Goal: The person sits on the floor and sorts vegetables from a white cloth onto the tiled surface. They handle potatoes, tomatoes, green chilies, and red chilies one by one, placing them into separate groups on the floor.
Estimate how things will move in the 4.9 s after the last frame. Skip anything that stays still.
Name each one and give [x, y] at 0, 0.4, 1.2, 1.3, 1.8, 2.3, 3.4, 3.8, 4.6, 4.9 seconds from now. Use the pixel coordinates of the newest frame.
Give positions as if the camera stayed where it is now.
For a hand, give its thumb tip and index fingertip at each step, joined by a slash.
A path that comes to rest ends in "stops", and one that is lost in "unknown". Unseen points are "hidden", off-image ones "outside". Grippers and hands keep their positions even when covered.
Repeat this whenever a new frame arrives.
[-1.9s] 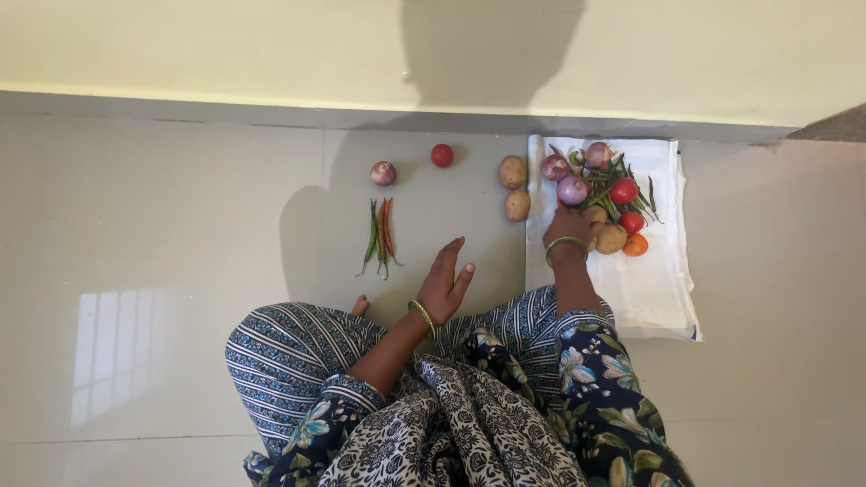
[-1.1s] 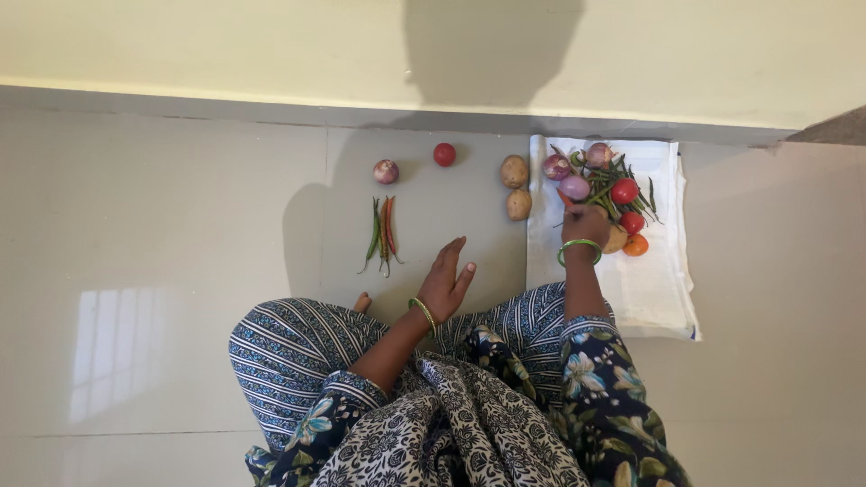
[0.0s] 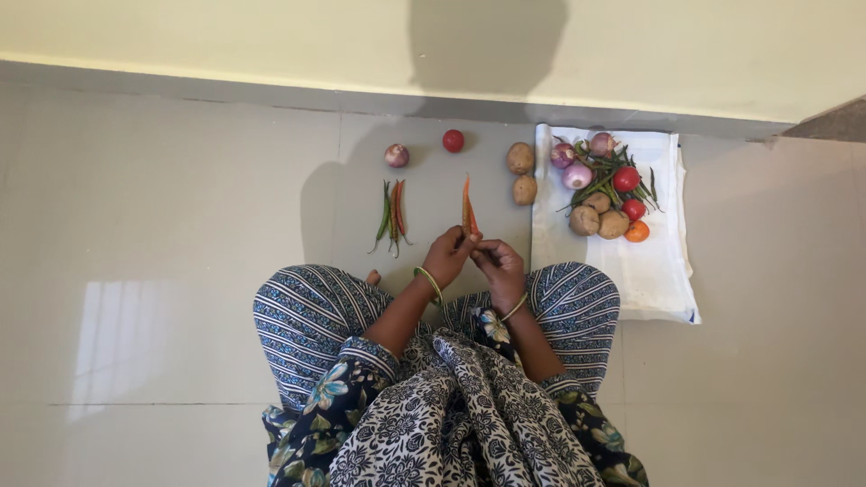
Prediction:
pair of orange-red chilies: [468, 212] [463, 209] [468, 210] [470, 210] [467, 214] [467, 216] [473, 220] [450, 236] [468, 224] [445, 240]
left hand: [474, 238]/[471, 241] [465, 231]/[471, 232] [470, 234]/[478, 238] [469, 236]/[480, 239] [470, 235]/[482, 238] [469, 237]/[478, 238] [478, 242]/[480, 241] [451, 216]/[460, 226] [465, 232]/[468, 234] [410, 202]/[423, 203]
right hand: [476, 254]/[476, 246] [477, 250]/[476, 241] [481, 247]/[461, 248] [480, 246]/[462, 249] [474, 248]/[458, 255] [469, 254]/[458, 248] [471, 254]/[460, 252] [459, 262]/[450, 272] [468, 252]/[456, 252] [455, 263]/[447, 271]

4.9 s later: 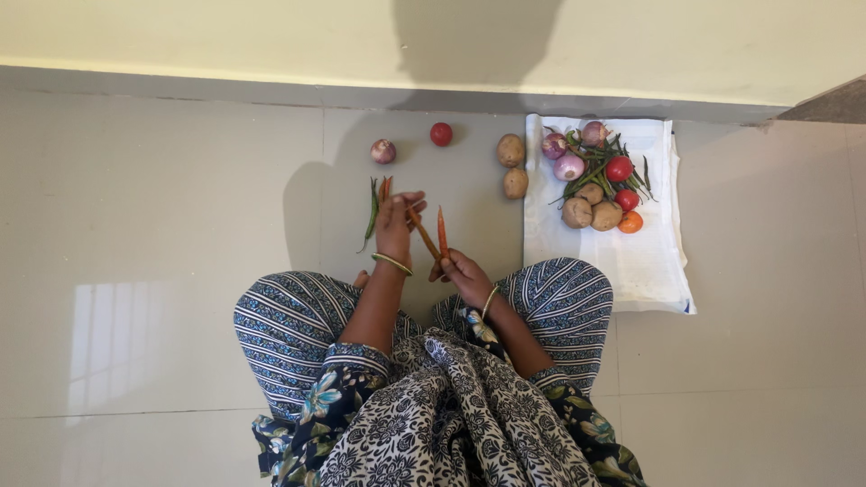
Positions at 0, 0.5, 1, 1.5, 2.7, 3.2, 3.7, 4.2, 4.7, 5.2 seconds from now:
pair of orange-red chilies: [434, 235] [462, 216] [427, 243] [461, 215] [450, 219] [441, 228] [452, 211] [432, 232] [458, 210] [435, 231]
left hand: [397, 199]/[411, 199] [468, 239]/[465, 237] [408, 200]/[418, 204] [461, 235]/[461, 235] [447, 219]/[449, 222] [404, 199]/[409, 198] [461, 230]/[460, 234] [398, 195]/[403, 195] [456, 231]/[455, 235] [390, 196]/[396, 196]
right hand: [445, 259]/[438, 267] [461, 249]/[449, 245] [436, 267]/[431, 275] [459, 248]/[449, 244] [453, 249]/[443, 254] [448, 252]/[440, 262] [454, 252]/[444, 249] [443, 256]/[435, 266] [461, 244]/[447, 243] [445, 255]/[437, 264]

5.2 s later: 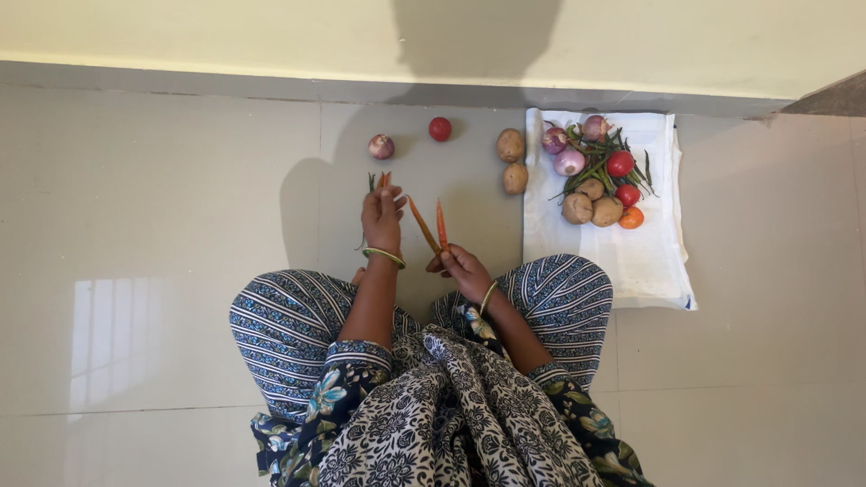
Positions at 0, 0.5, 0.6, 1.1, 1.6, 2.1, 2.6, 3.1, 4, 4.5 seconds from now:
pair of orange-red chilies: [434, 229] [446, 212] [438, 215] [441, 220] [445, 221] [449, 218] [454, 209] [388, 184] [374, 192] [374, 193]
left hand: [389, 194]/[395, 194] [459, 232]/[452, 226] [452, 225]/[446, 222] [417, 202]/[410, 197] [436, 214]/[430, 209] [436, 210]/[421, 211] [461, 233]/[441, 223] [403, 200]/[383, 195] [380, 214]/[364, 205] [378, 209]/[359, 206]
right hand: [444, 253]/[436, 263] [452, 248]/[441, 251] [451, 249]/[439, 255] [450, 247]/[440, 257] [452, 247]/[442, 254] [455, 244]/[444, 254] [452, 249]/[447, 245] [451, 244]/[446, 240] stops

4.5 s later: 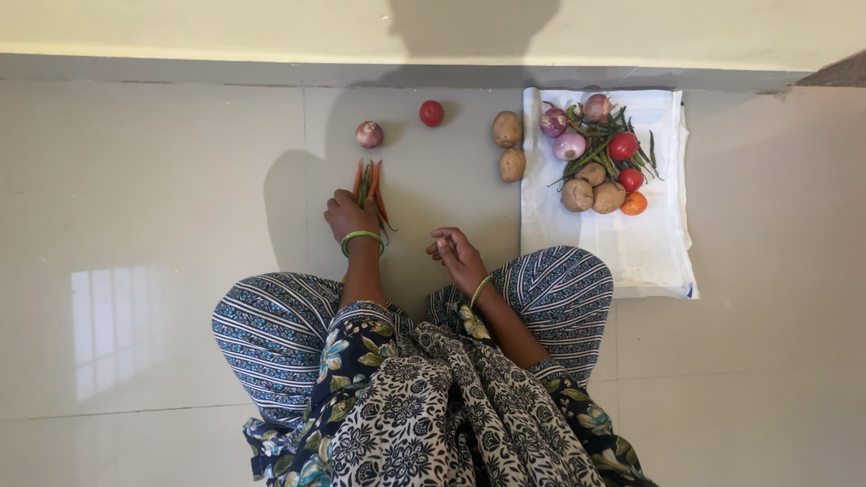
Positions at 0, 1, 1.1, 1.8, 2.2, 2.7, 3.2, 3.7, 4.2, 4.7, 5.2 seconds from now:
orange tomato: [633, 203] [633, 203] [633, 203] [633, 203] [629, 205] [613, 223] [532, 201] [440, 222] [445, 227] [416, 204] [444, 226]
left hand: [371, 202]/[351, 199] [371, 206]/[349, 203] [371, 206]/[349, 203] [374, 206]/[348, 198] [373, 202]/[345, 193] [382, 186]/[360, 173] [442, 239]/[434, 222] [452, 235]/[437, 218] [454, 236]/[447, 215] [427, 213]/[417, 197] [455, 235]/[450, 213]
right hand: [441, 242]/[435, 235] [455, 228]/[457, 218] [473, 217]/[475, 204] [604, 186]/[619, 172] [617, 218]/[635, 196] [595, 227]/[612, 218] [515, 210]/[524, 189] [440, 245]/[445, 205] stops

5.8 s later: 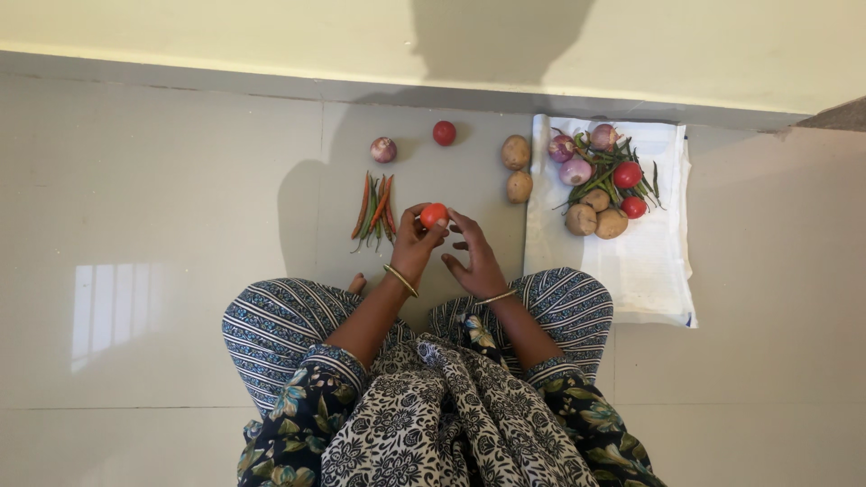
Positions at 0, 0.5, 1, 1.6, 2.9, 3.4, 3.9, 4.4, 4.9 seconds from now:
orange tomato: [434, 216] [459, 236] [438, 217] [455, 227] [459, 229] [440, 219] [463, 233] [430, 214] [460, 235]
left hand: [441, 224]/[433, 209] [462, 244]/[452, 223] [445, 225]/[435, 206] [457, 234]/[447, 217] [457, 236]/[446, 214] [443, 224]/[438, 213] [459, 239]/[455, 222] [436, 219]/[428, 203] [464, 241]/[458, 220]

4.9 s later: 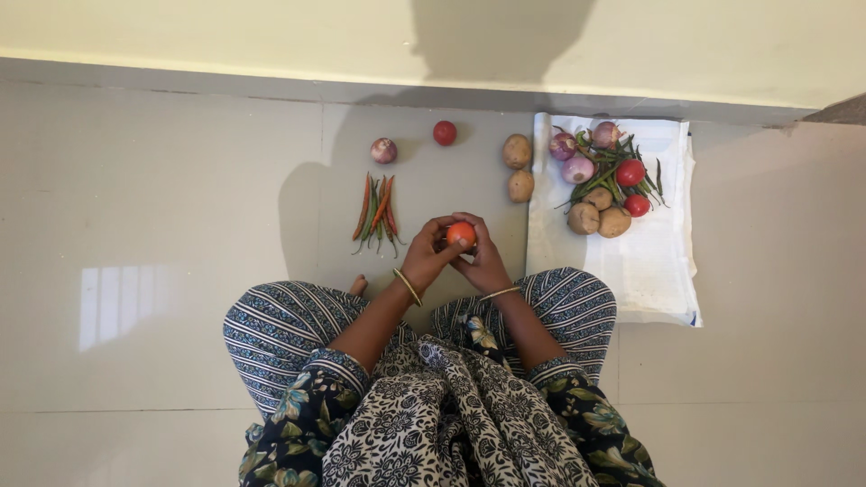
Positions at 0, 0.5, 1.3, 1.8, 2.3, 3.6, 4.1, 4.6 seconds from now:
orange tomato: [460, 235] [437, 216] [453, 222] [456, 238] [446, 221] [436, 219] [455, 228] [442, 218]
left hand: [464, 241]/[458, 220] [441, 223]/[431, 206] [450, 231]/[441, 211] [464, 245]/[451, 217] [440, 223]/[429, 209] [439, 223]/[435, 210] [453, 232]/[444, 213] [445, 223]/[436, 209]

